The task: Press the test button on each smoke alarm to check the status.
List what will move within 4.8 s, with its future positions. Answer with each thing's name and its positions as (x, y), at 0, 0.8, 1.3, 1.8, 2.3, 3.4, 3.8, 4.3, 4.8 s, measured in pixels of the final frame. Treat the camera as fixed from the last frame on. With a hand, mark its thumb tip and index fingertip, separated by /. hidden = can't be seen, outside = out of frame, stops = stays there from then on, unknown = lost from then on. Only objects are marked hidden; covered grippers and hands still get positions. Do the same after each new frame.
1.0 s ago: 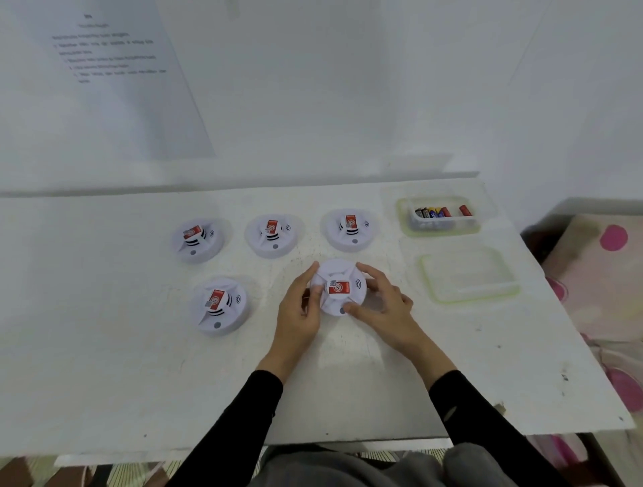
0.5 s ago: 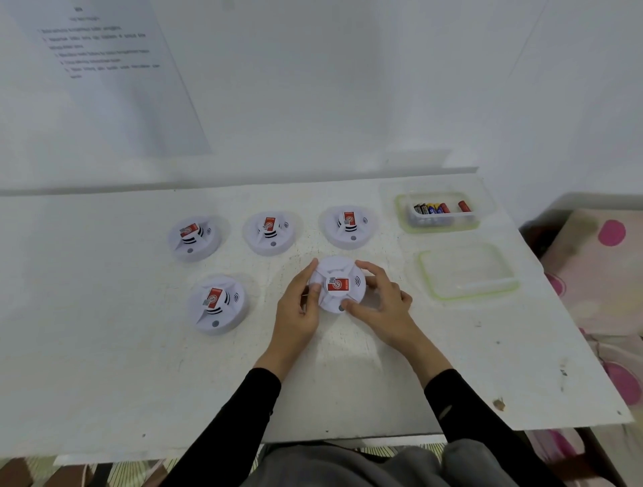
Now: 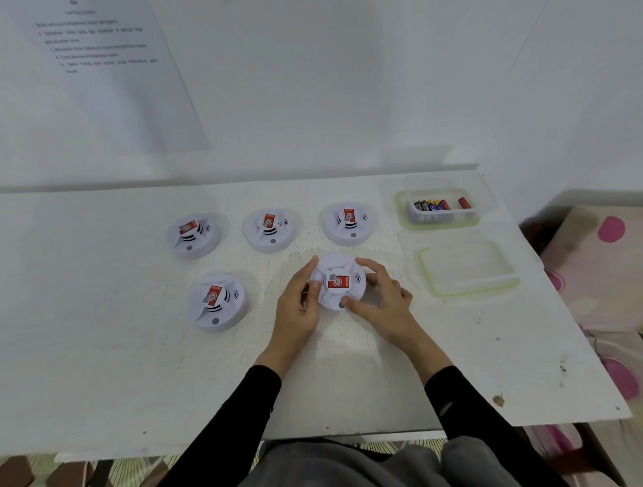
white round smoke alarm with red label: (339, 281) (339, 281) (338, 281) (338, 282) (339, 282) (338, 282) (339, 282) (330, 283) (318, 288)
left hand: (317, 282)/(316, 257) (317, 281)/(316, 257) (317, 281)/(316, 257) (317, 282)/(316, 256) (318, 281)/(316, 257) (317, 280)/(317, 257) (317, 281)/(316, 257) (309, 280)/(306, 260) (294, 289)/(294, 269)
right hand: (343, 299)/(356, 260) (344, 299)/(356, 261) (344, 298)/(356, 260) (345, 298)/(356, 260) (345, 297)/(357, 260) (345, 297)/(357, 261) (345, 299)/(358, 261) (337, 298)/(353, 260) (329, 304)/(338, 268)

